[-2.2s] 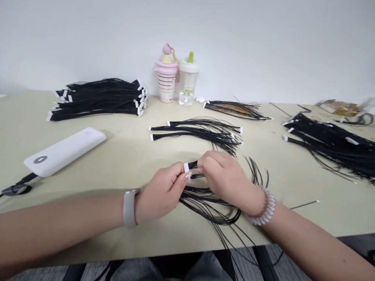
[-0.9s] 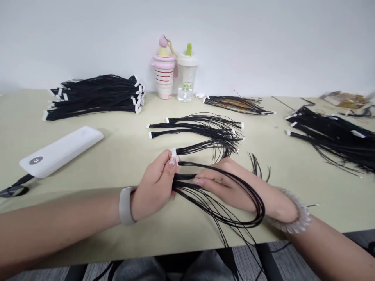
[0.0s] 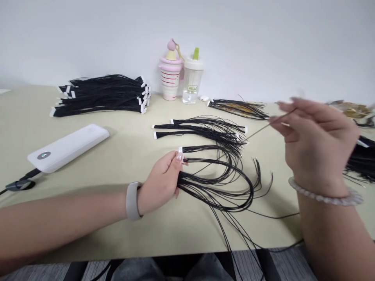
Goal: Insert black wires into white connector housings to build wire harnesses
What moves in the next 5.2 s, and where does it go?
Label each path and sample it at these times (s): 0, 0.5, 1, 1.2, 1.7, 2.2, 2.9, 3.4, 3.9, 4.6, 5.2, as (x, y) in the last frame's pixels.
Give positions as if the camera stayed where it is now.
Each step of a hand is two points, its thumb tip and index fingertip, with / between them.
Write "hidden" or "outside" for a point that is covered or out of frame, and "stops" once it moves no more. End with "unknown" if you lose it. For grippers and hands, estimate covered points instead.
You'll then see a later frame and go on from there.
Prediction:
black wire harness with white connectors: (208, 183) (206, 188) (208, 193) (207, 192) (207, 195) (206, 194) (206, 181) (201, 173) (206, 181) (207, 185) (207, 189)
left hand: (184, 153)/(183, 169) (185, 155)/(184, 172) (188, 161)/(182, 181) (188, 161)/(182, 180) (190, 164)/(183, 181) (191, 164)/(185, 181) (180, 153)/(178, 170) (183, 157)/(179, 174) (184, 156)/(182, 173) (185, 158)/(181, 175) (188, 160)/(181, 177)
right hand: (286, 118)/(288, 107) (216, 158)/(214, 161) (205, 162)/(205, 164) (205, 163)/(206, 167) (203, 168)/(203, 170) (202, 170)/(204, 171) (216, 190)/(240, 193) (192, 190)/(200, 198) (220, 167)/(225, 176) (225, 152)/(225, 140) (208, 162)/(208, 169)

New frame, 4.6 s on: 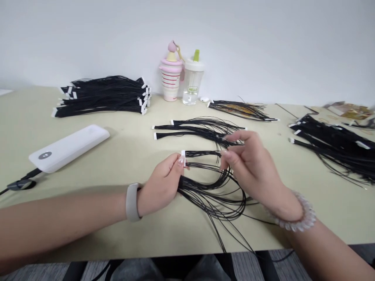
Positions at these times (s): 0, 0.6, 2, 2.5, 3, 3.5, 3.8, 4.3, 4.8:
black wire harness with white connectors: (206, 186) (207, 190) (207, 196) (208, 188) (205, 182) (207, 187) (199, 188) (196, 188) (200, 186)
left hand: (185, 158)/(180, 176) (188, 161)/(181, 177) (191, 171)/(185, 183) (185, 158)/(181, 175) (180, 152)/(180, 169) (183, 162)/(182, 175) (183, 167)/(183, 177) (185, 165)/(181, 180) (185, 159)/(180, 176)
right hand: (224, 153)/(225, 140) (207, 163)/(207, 169) (204, 169)/(203, 174) (212, 168)/(226, 155) (225, 188)/(254, 190) (215, 193)/(229, 204) (202, 192)/(205, 205) (204, 193)/(203, 201) (210, 187)/(217, 197)

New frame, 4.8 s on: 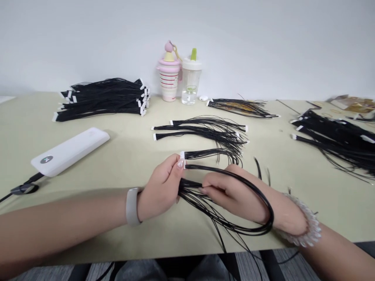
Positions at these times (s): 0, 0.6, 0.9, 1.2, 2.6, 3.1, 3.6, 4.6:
black wire harness with white connectors: (199, 186) (206, 187) (207, 192) (206, 193) (202, 178) (192, 181) (206, 181) (206, 187)
left hand: (184, 160)/(179, 176) (183, 158)/(183, 173) (184, 158)/(181, 177) (186, 161)/(181, 179) (177, 152)/(177, 168) (182, 158)/(179, 175) (182, 156)/(183, 170) (185, 160)/(181, 175)
right hand: (210, 187)/(217, 197) (274, 123)/(280, 98) (209, 165)/(208, 167) (205, 167)/(204, 168) (207, 189)/(228, 198) (195, 190)/(202, 198) (232, 151)/(231, 156) (209, 158)/(200, 152)

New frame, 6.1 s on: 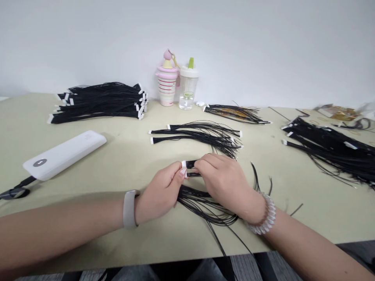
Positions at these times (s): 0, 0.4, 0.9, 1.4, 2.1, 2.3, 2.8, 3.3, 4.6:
black wire harness with white connectors: (202, 197) (203, 192) (200, 178) (195, 182) (202, 181) (202, 183) (202, 191) (202, 197) (202, 183)
left hand: (186, 168)/(180, 184) (186, 166)/(181, 181) (174, 154)/(175, 170) (176, 162)/(176, 176) (177, 157)/(179, 171) (178, 158)/(180, 172) (180, 161)/(178, 177) (185, 166)/(179, 183) (178, 158)/(176, 174)
right hand: (201, 169)/(199, 175) (197, 165)/(200, 166) (219, 175)/(253, 180) (201, 186)/(202, 192) (235, 153)/(234, 155) (276, 124)/(271, 114) (206, 165)/(204, 165) (201, 171)/(200, 176) (222, 178)/(246, 187)

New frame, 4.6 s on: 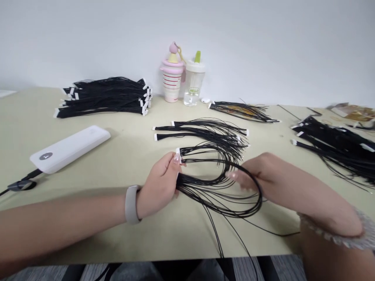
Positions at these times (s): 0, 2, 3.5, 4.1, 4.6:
black wire harness with white connectors: (207, 182) (207, 183) (206, 190) stops
left hand: (182, 155)/(180, 172) (184, 157)/(185, 171) (187, 161)/(181, 178) (189, 164)/(182, 180) (185, 159)/(182, 175)

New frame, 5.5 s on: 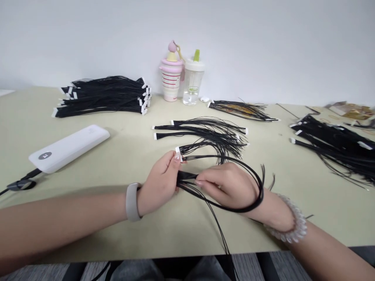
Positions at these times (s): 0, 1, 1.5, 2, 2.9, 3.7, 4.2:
black wire harness with white connectors: (197, 178) (193, 182) (199, 179) (208, 184) (205, 191) (207, 196) (205, 177)
left hand: (181, 154)/(181, 168) (183, 159)/(179, 175) (183, 155)/(182, 170) (182, 155)/(183, 171) (185, 157)/(180, 177) (190, 163)/(184, 181) (179, 150)/(180, 167)
right hand: (201, 182)/(210, 192) (194, 189)/(205, 202) (207, 179)/(212, 188) (273, 124)/(276, 103) (211, 165)/(207, 167) (206, 170)/(204, 174) (225, 170)/(253, 177)

